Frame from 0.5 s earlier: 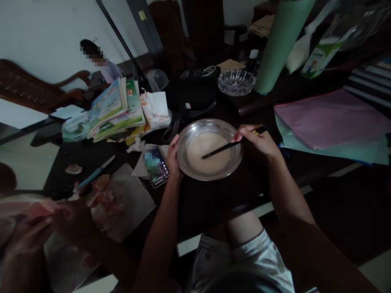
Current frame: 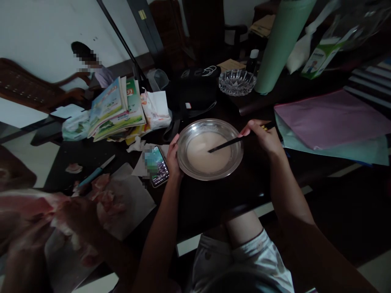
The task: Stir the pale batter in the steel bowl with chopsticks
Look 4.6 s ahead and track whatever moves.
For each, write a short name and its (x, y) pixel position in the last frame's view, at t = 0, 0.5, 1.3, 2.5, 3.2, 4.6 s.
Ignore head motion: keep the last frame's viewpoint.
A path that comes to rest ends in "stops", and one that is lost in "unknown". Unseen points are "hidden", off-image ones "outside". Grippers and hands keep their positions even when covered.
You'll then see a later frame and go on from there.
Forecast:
black chopsticks: (241, 138) (237, 144) (233, 143) stops

